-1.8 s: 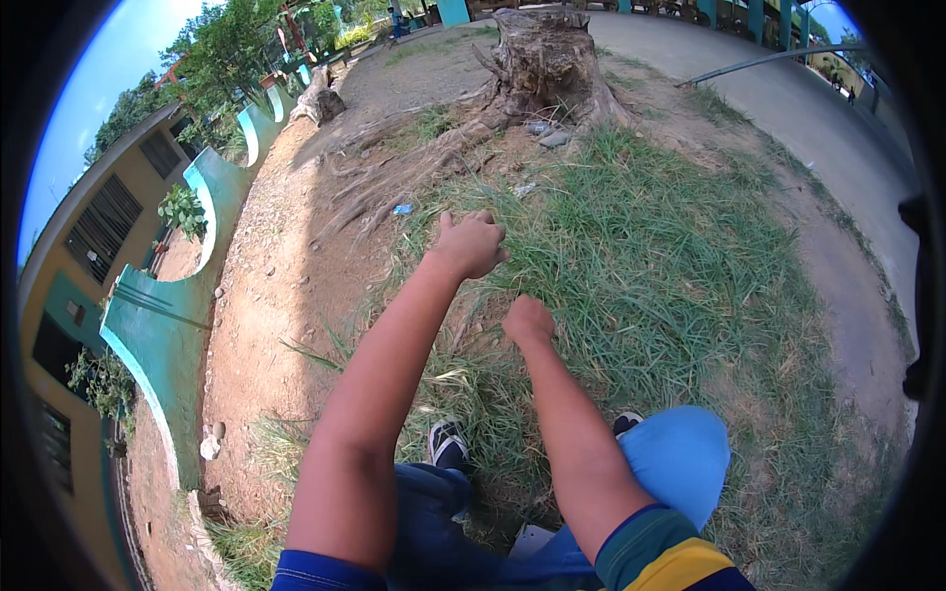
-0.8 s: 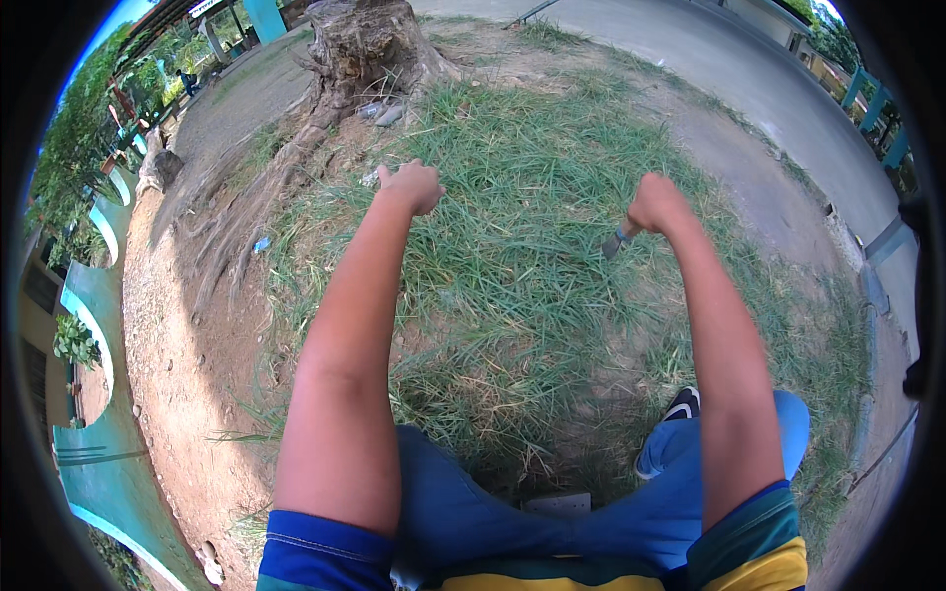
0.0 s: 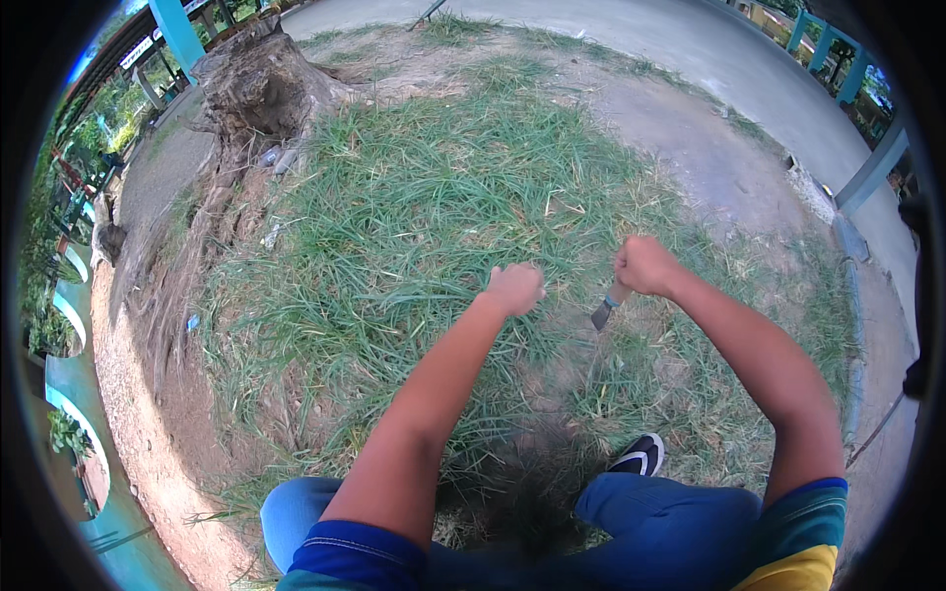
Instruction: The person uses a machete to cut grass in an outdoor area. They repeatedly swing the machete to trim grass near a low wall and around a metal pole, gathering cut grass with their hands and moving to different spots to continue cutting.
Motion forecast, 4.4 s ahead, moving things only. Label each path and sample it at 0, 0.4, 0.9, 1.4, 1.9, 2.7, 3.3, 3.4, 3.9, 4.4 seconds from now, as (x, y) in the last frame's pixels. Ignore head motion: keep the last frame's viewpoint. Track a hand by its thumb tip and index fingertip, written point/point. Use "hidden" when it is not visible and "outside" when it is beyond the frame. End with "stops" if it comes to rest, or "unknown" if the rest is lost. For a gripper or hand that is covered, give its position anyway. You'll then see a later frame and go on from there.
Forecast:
machete with wooden handle and blue band: (610, 303) (634, 312) (664, 312) (633, 313) (636, 315) (659, 317) (607, 303) (616, 302) (635, 312) (627, 313)
left hand: (543, 295)/(536, 290) (585, 308)/(591, 302) (575, 294)/(577, 287) (560, 281)/(552, 278) (567, 276)/(565, 273) (570, 276)/(563, 278) (568, 285)/(556, 286) stops
right hand: (626, 272)/(631, 267) (661, 321)/(662, 311) (696, 322)/(699, 315) (668, 323)/(671, 322) (670, 324)/(672, 323) (688, 324)/(685, 326) (641, 319)/(639, 320) (645, 313)/(643, 314) (667, 319)/(666, 324) (659, 321)/(658, 325)

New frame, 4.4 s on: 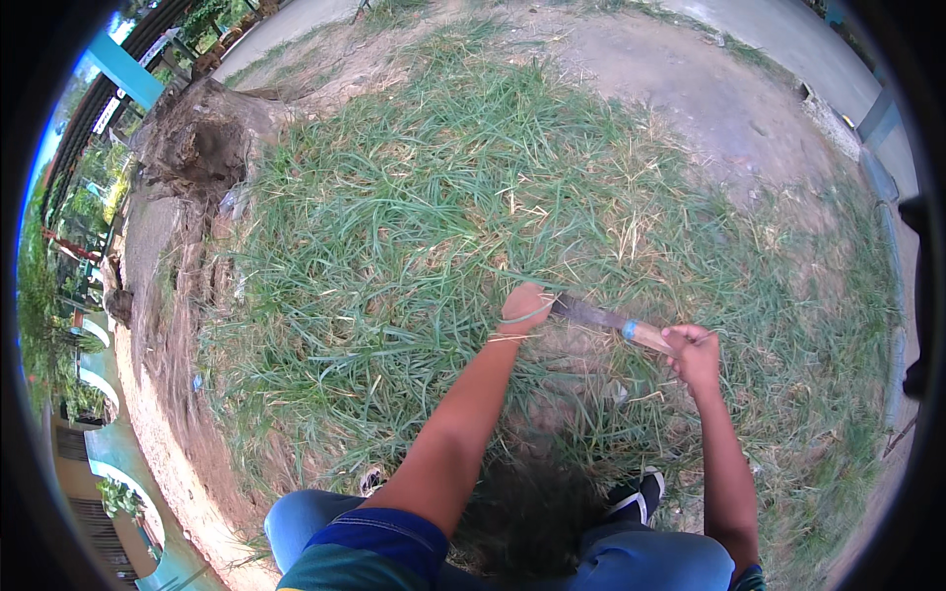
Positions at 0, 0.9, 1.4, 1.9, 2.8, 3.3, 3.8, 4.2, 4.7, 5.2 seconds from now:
machete with wooden handle and blue band: (624, 327) (663, 339) (640, 356) (601, 342) (589, 329) (671, 324) (690, 323) (670, 307) (656, 310) (622, 311)
left hand: (552, 295)/(544, 296) (535, 300)/(531, 303) (540, 298)/(533, 309) (546, 300)/(537, 310) (549, 299)/(547, 285) (542, 274)/(559, 256) (550, 287)/(550, 268) (540, 277)/(541, 271) (546, 270)/(531, 269) (552, 285)/(555, 267)
right hand: (665, 335)/(665, 337) (713, 344)/(712, 344) (690, 357)/(691, 356) (633, 355)/(637, 350) (627, 342)/(629, 333) (706, 337)/(706, 330) (732, 337)/(731, 329) (717, 319)/(716, 313) (710, 322)/(708, 319) (657, 326)/(660, 320)

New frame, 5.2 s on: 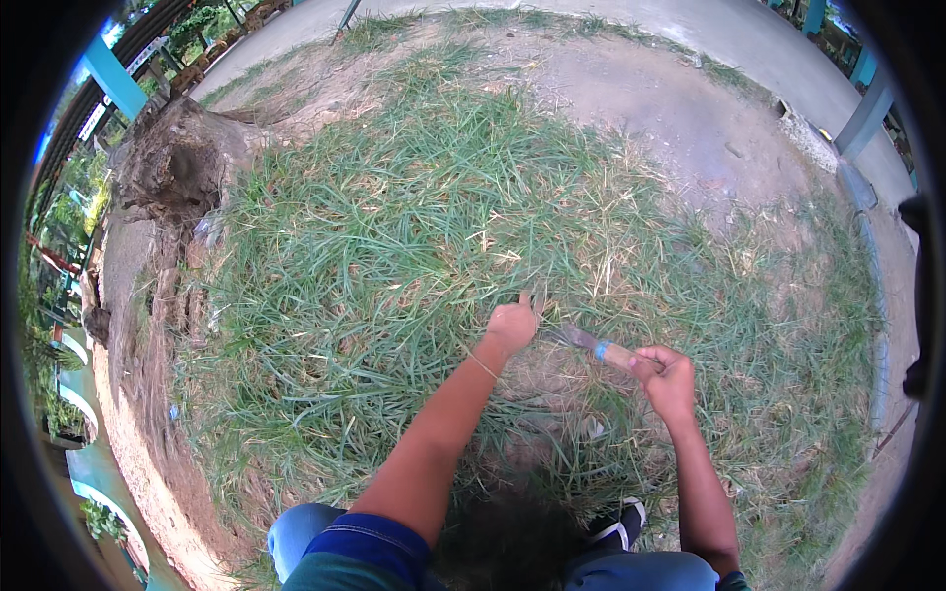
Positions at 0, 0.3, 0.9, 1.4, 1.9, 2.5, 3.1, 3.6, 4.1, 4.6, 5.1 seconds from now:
machete with wooden handle and blue band: (599, 349) (625, 360) (618, 365) (577, 354) (640, 369) (661, 359) (632, 356) (636, 359) (574, 354) (589, 335) (799, 372)
small bunch of grass: hidden hidden hidden hidden hidden (540, 305) (519, 292) (513, 293) (474, 301) (536, 292) (630, 273)
left hand: (528, 321)/(531, 302) (533, 314)/(530, 311) (526, 317)/(525, 312) (512, 313)/(505, 307) (425, 290)/(426, 278) (518, 313)/(517, 303) (511, 309)/(509, 301) (504, 310)/(497, 297) (465, 318)/(457, 320) (520, 307)/(518, 293) (618, 297)/(615, 288)
right hand: (634, 363)/(638, 357) (666, 378)/(668, 366) (661, 378)/(663, 372) (608, 376)/(612, 362) (688, 376)/(687, 370) (706, 362)/(703, 362) (671, 358)/(669, 359) (668, 357)/(666, 361) (612, 373)/(617, 354) (629, 345)/(629, 341) (809, 392)/(810, 390)

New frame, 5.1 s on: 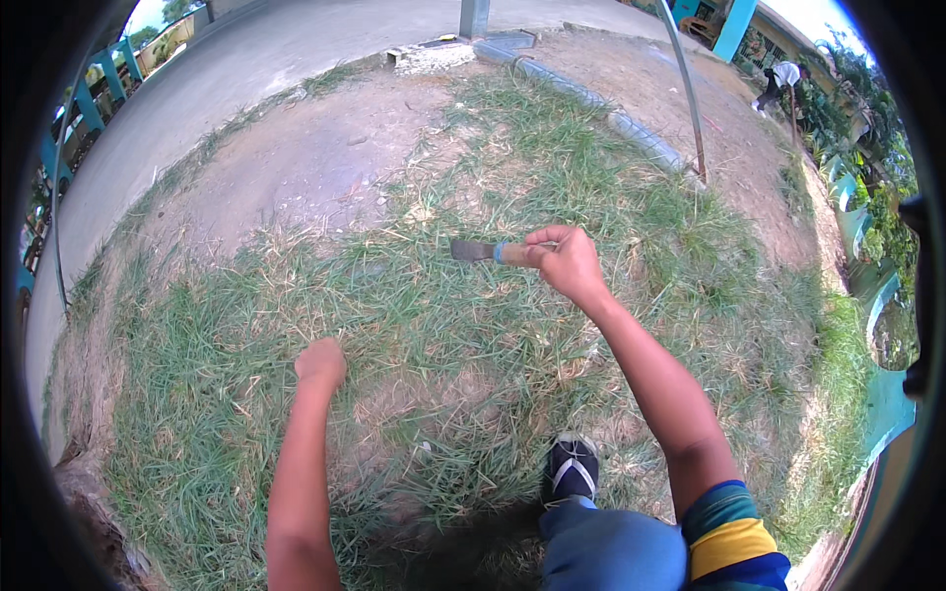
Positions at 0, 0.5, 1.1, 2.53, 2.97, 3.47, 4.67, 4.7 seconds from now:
machete with wooden handle and blue band: (498, 253) (602, 222) (601, 223) (611, 242) (507, 173) hidden hidden hidden
small bunch of grass: (324, 334) (449, 175) (502, 142) (584, 207) (462, 174) (436, 208) hidden hidden
left hand: (331, 358)/(327, 353) (452, 180)/(440, 175) (502, 162)/(505, 160) (580, 216)/(577, 210) (469, 193)/(460, 175) (446, 216)/(445, 210) unknown
right hand: (523, 255)/(528, 249) (604, 194)/(600, 189) (603, 198)/(594, 196) (612, 237)/(631, 247) (519, 166)/(519, 163) (514, 169)/(510, 168) unknown

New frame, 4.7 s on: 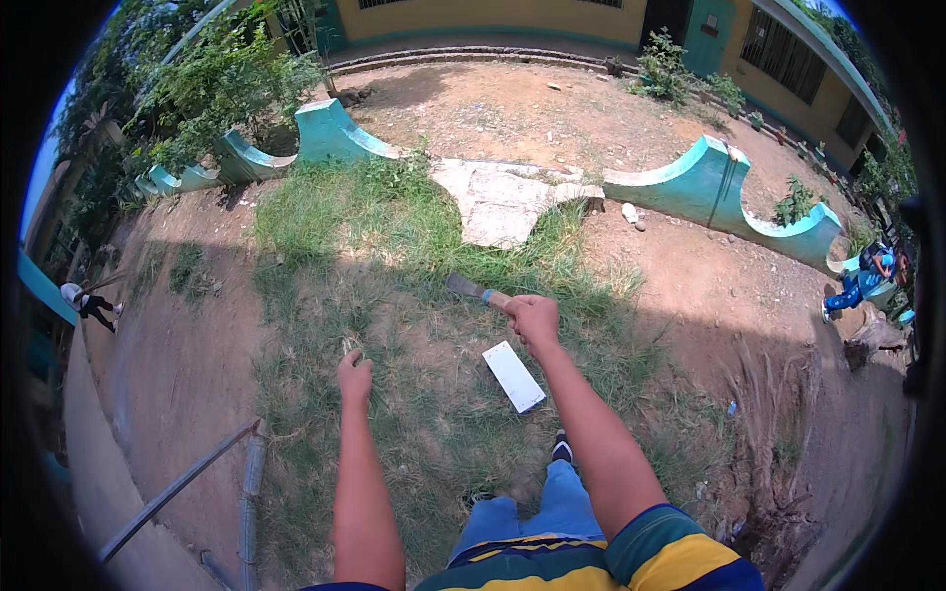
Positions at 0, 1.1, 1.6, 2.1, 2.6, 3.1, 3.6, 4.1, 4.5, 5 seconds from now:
machete with wooden handle and blue band: (485, 295) (414, 246) (446, 193) (527, 158) (559, 154) (547, 163) (577, 176) (609, 193) (645, 195) (671, 193)
small bunch of grass: (350, 347) (340, 357) (364, 273) (456, 209) (491, 198) (473, 223) (494, 236) (524, 256) (568, 259) (599, 253)
left hand: (372, 363)/(362, 352) (363, 351)/(346, 353) (383, 276)/(369, 275) (479, 211)/(461, 213) (511, 194)/(491, 197) (498, 220)/(477, 224) (518, 240)/(500, 240) (547, 262)/(528, 260) (593, 263)/(571, 262) (621, 258)/(600, 257)
right hand: (512, 307)/(514, 306) (439, 229)/(438, 230) (469, 186)/(467, 187) (550, 159)/(548, 162) (578, 155)/(577, 157) (570, 165)/(567, 167) (601, 186)/(597, 188) (632, 205)/(626, 205) (665, 202)/(661, 204) (692, 199)/(686, 200)

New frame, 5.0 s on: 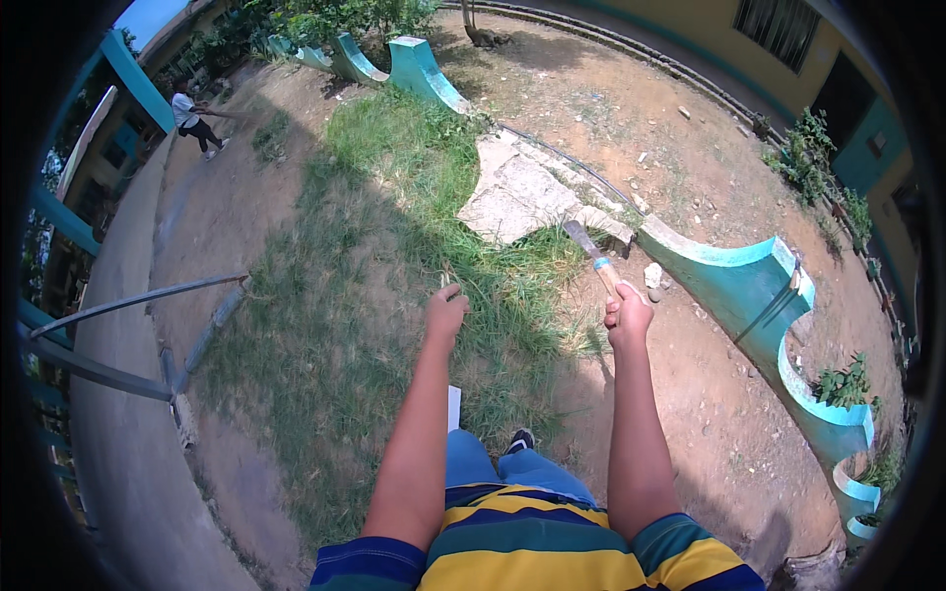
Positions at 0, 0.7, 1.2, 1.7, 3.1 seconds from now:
machete with wooden handle and blue band: (597, 262) (607, 264) (578, 289) (568, 313) (545, 357)
small bunch of grass: (446, 282) (496, 269) (482, 260) (466, 272) (420, 257)
left hand: (464, 299)/(456, 287) (508, 283)/(504, 273) (482, 274)/(489, 261) (462, 283)/(468, 272) (432, 284)/(423, 253)
right hand: (620, 284)/(620, 281) (626, 289)/(628, 286) (586, 318)/(593, 318) (574, 347)/(581, 346) (552, 390)/(560, 385)

